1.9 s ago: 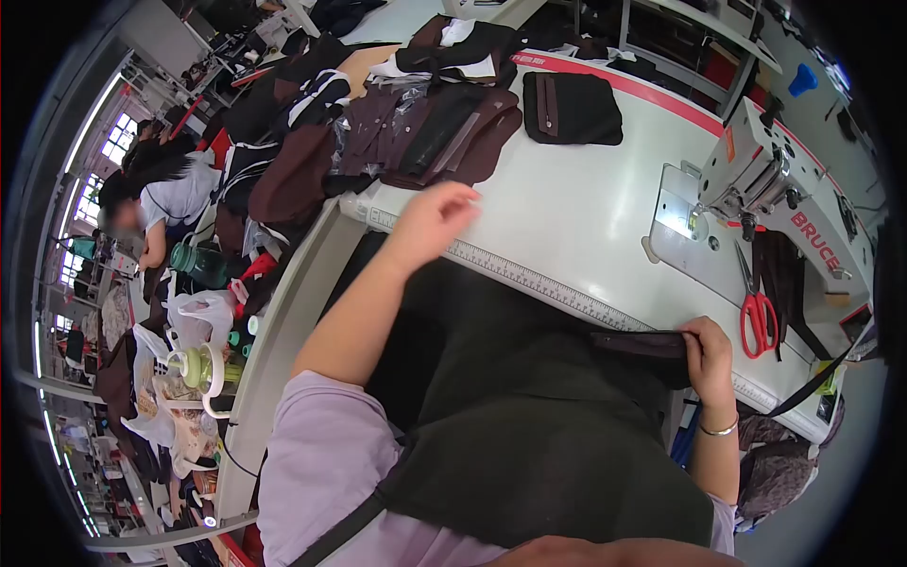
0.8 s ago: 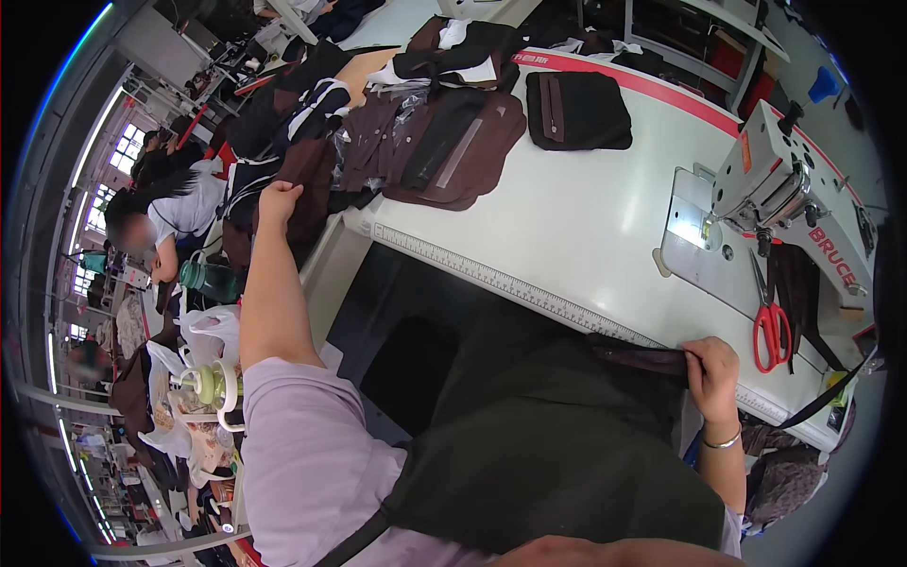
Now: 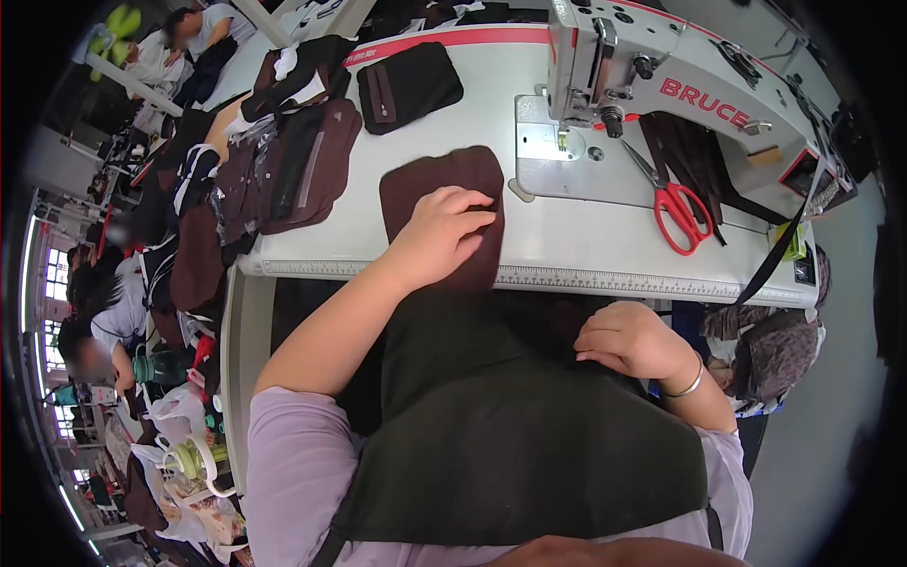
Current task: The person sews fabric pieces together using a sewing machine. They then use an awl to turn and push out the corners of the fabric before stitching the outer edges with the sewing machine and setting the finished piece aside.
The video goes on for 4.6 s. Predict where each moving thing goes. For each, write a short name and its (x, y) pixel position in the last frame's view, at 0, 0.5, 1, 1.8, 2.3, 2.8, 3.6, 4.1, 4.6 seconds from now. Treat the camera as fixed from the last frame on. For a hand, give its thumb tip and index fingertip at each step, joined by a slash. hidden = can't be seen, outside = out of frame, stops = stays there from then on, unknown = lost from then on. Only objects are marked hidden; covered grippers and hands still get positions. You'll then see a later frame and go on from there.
maroon fabric piece: (441, 215) (527, 228) hidden hidden hidden hidden hidden hidden hidden
black fabric panel with maroon zipper: (556, 326) (448, 408) (506, 227) (517, 211) stops
left hand: (472, 238)/(493, 215) (559, 266)/(567, 204) (539, 261)/(554, 229) (477, 203)/(489, 177) (461, 200)/(443, 153) (454, 209)/(463, 194) (449, 204)/(452, 179) (521, 202)/(524, 151) (546, 235)/(548, 171)
right hand: (581, 360)/(584, 349) (567, 390)/(530, 406) (575, 244)/(559, 212) (570, 201)/(564, 188) (576, 199)/(569, 189) (575, 195)/(563, 174) (577, 202)/(564, 175) (570, 213)/(559, 178) (573, 223)/(562, 187)

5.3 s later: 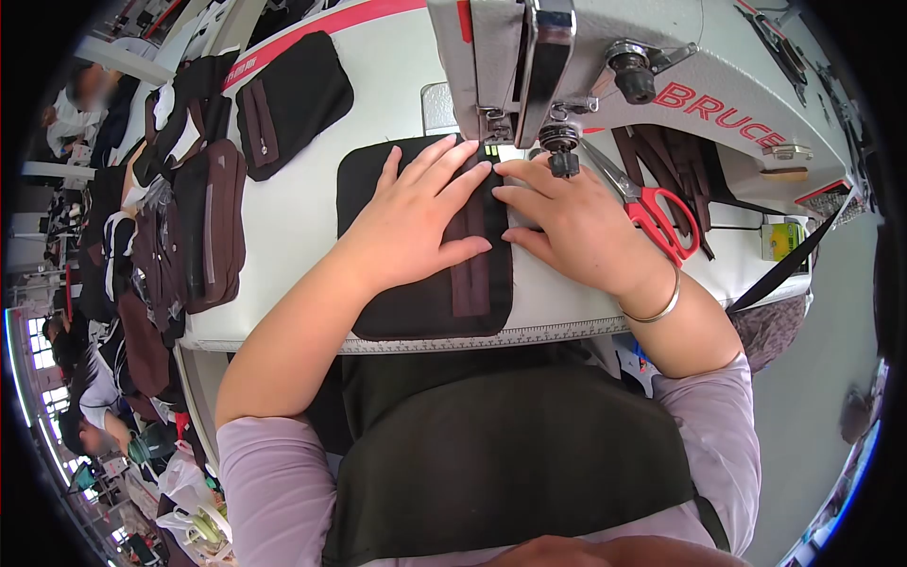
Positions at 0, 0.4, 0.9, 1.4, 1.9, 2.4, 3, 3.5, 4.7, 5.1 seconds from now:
left hand: (479, 243)/(481, 166) (476, 326)/(489, 253) (454, 338)/(474, 318) (443, 338)/(448, 314) (459, 337)/(466, 310) (455, 343)/(466, 318) (453, 342)/(462, 308) (485, 275)/(482, 200) (481, 267)/(472, 179) (480, 267)/(475, 183)
right hand: (517, 233)/(506, 193) (523, 243)/(506, 213) (527, 296)/(516, 283) (535, 309)/(525, 303) (534, 219)/(522, 183) (529, 221)/(517, 182) (521, 238)/(503, 205) (533, 241)/(518, 201) (528, 234)/(502, 194) (528, 232)/(503, 194)

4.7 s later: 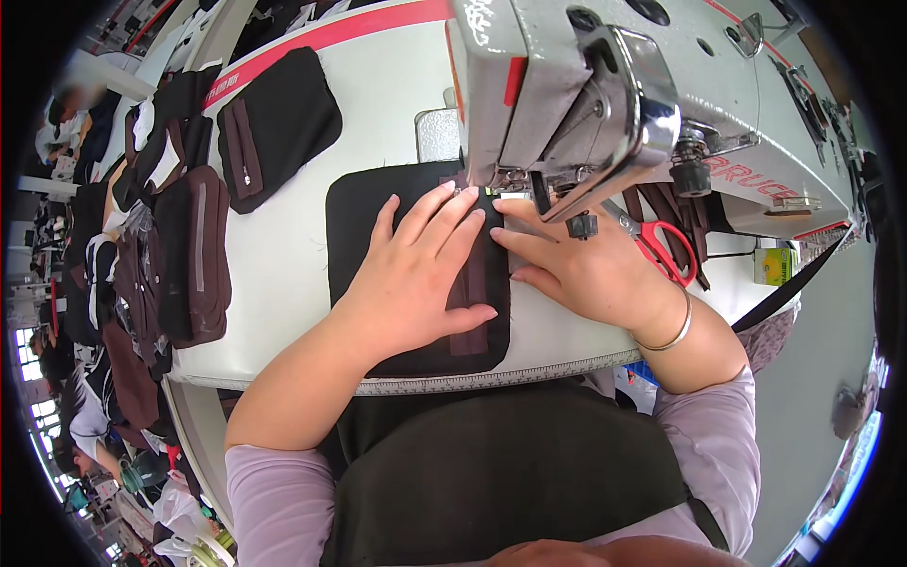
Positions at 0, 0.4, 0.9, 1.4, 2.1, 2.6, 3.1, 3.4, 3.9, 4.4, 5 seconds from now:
black fabric panel with maroon zipper: (418, 266) (416, 269) (420, 266) (422, 272) (416, 270) (413, 243) (411, 213) (411, 210) (411, 205) (413, 184) (411, 157)
left hand: (480, 308)/(471, 218) (479, 309)/(474, 222) (467, 321)/(466, 232) (447, 344)/(470, 325) (434, 352)/(482, 329) (442, 324)/(478, 298) (437, 285)/(475, 264) (438, 299)/(469, 288) (425, 299)/(472, 292) (421, 272)/(470, 271) (420, 236)/(473, 227)
right hand: (529, 276)/(504, 237) (529, 273)/(505, 236) (526, 284)/(508, 252) (534, 310)/(521, 298) (543, 316)/(514, 293) (541, 289)/(510, 264) (543, 260)/(510, 230) (540, 289)/(511, 273) (538, 305)/(504, 285) (541, 294)/(506, 263) (522, 278)/(499, 214)

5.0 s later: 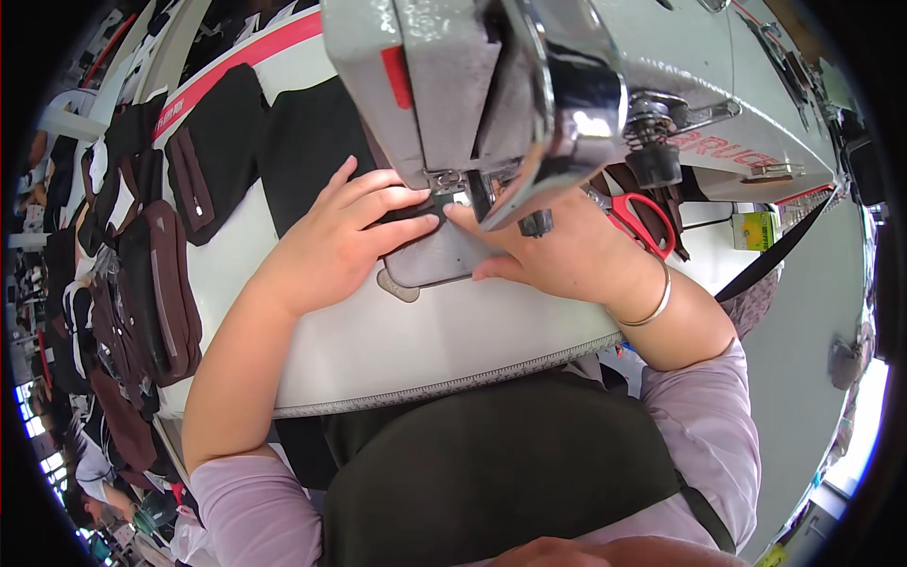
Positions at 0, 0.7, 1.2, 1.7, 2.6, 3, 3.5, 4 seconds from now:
black fabric panel with maroon zipper: (354, 164) (336, 176) (332, 217) (334, 241) (364, 260) (366, 257) (366, 260) (339, 265)
left hand: (376, 244)/(428, 228) (382, 229)/(416, 205) (396, 239)/(422, 206) (424, 262)/(429, 212) (425, 261)/(432, 205) (435, 351)/(440, 308) (434, 333)/(441, 327) (436, 340)/(438, 328)
right hand: (486, 276)/(452, 213) (474, 266)/(442, 209) (483, 251)/(458, 201) (478, 253)/(457, 206) (486, 240)/(461, 205) (511, 298)/(483, 283) (518, 329)/(494, 317) (506, 293)/(457, 242)

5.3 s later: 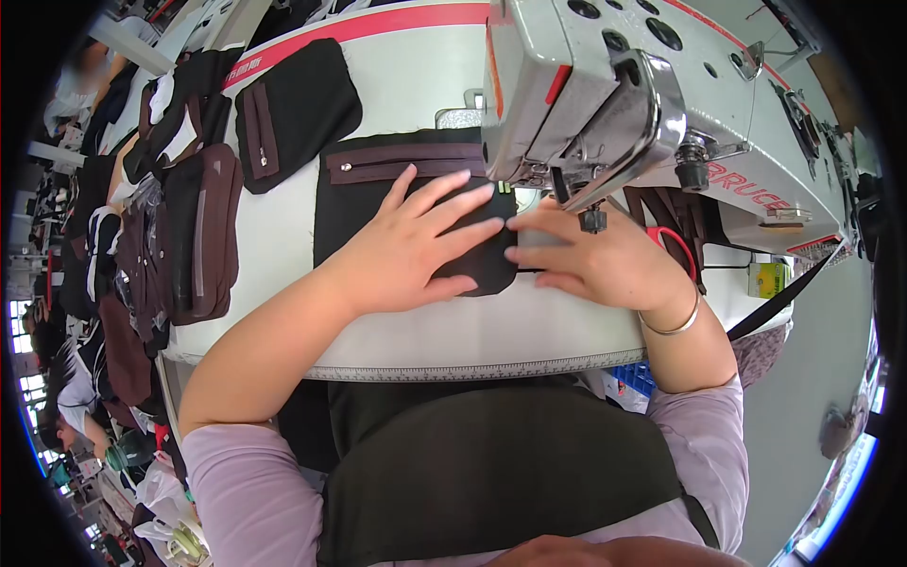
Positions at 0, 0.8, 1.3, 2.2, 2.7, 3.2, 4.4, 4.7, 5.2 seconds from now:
black fabric panel with maroon zipper: (414, 213) (421, 172) (411, 162) (400, 208) (399, 223) (409, 237) (434, 246) (435, 248) (443, 252)
left hand: (461, 278)/(491, 230) (430, 241)/(478, 241) (440, 219)/(486, 207) (450, 230)/(486, 201) (458, 234)/(490, 207) (449, 235)/(486, 211) (477, 258)/(495, 204) (469, 280)/(488, 209) (451, 289)/(461, 233)
right hand: (547, 284)/(520, 258) (544, 267)/(516, 233) (532, 259)/(515, 208) (527, 246)/(514, 201) (525, 246)/(514, 208) (523, 252)/(513, 214) (539, 247)/(527, 212) (551, 254)/(533, 232) (550, 291)/(539, 273)

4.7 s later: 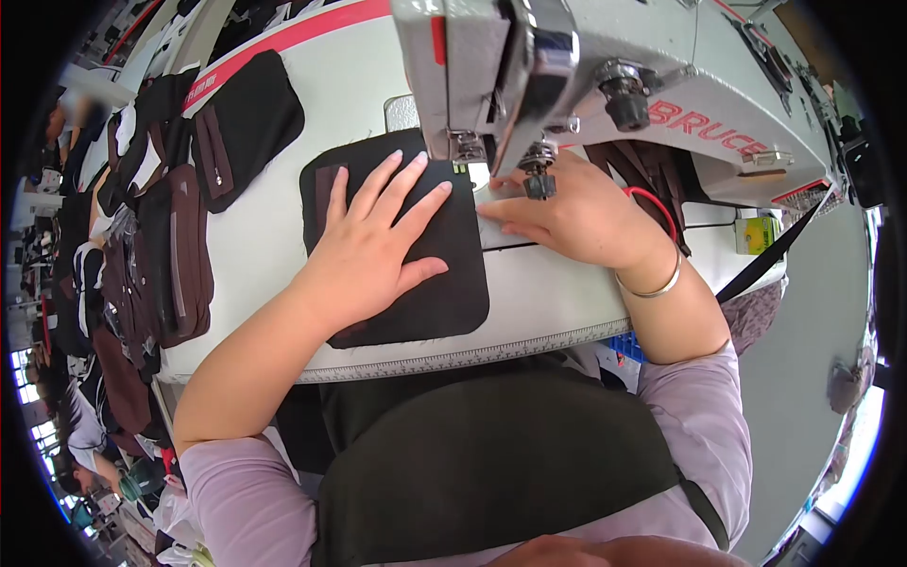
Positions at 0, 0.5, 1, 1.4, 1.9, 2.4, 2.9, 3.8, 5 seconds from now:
black fabric panel with maroon zipper: (394, 238) (400, 242) (400, 238) (395, 239) (385, 228) (379, 159) (382, 145) (376, 138) (371, 167)
left hand: (434, 266)/(444, 192) (416, 278)/(417, 219) (430, 328)/(444, 315) (420, 322)/(465, 308) (420, 317)/(460, 300) (402, 232)/(451, 218) (395, 227)/(442, 221) (395, 202)/(441, 188) (408, 208)/(439, 183)
right hand: (516, 229)/(492, 210) (517, 268)/(502, 251) (519, 294)/(513, 285) (519, 303)/(497, 299) (518, 295)/(490, 289) (506, 220)/(479, 205) (502, 236)/(476, 213) (492, 241)/(467, 189) (484, 231)/(467, 186)

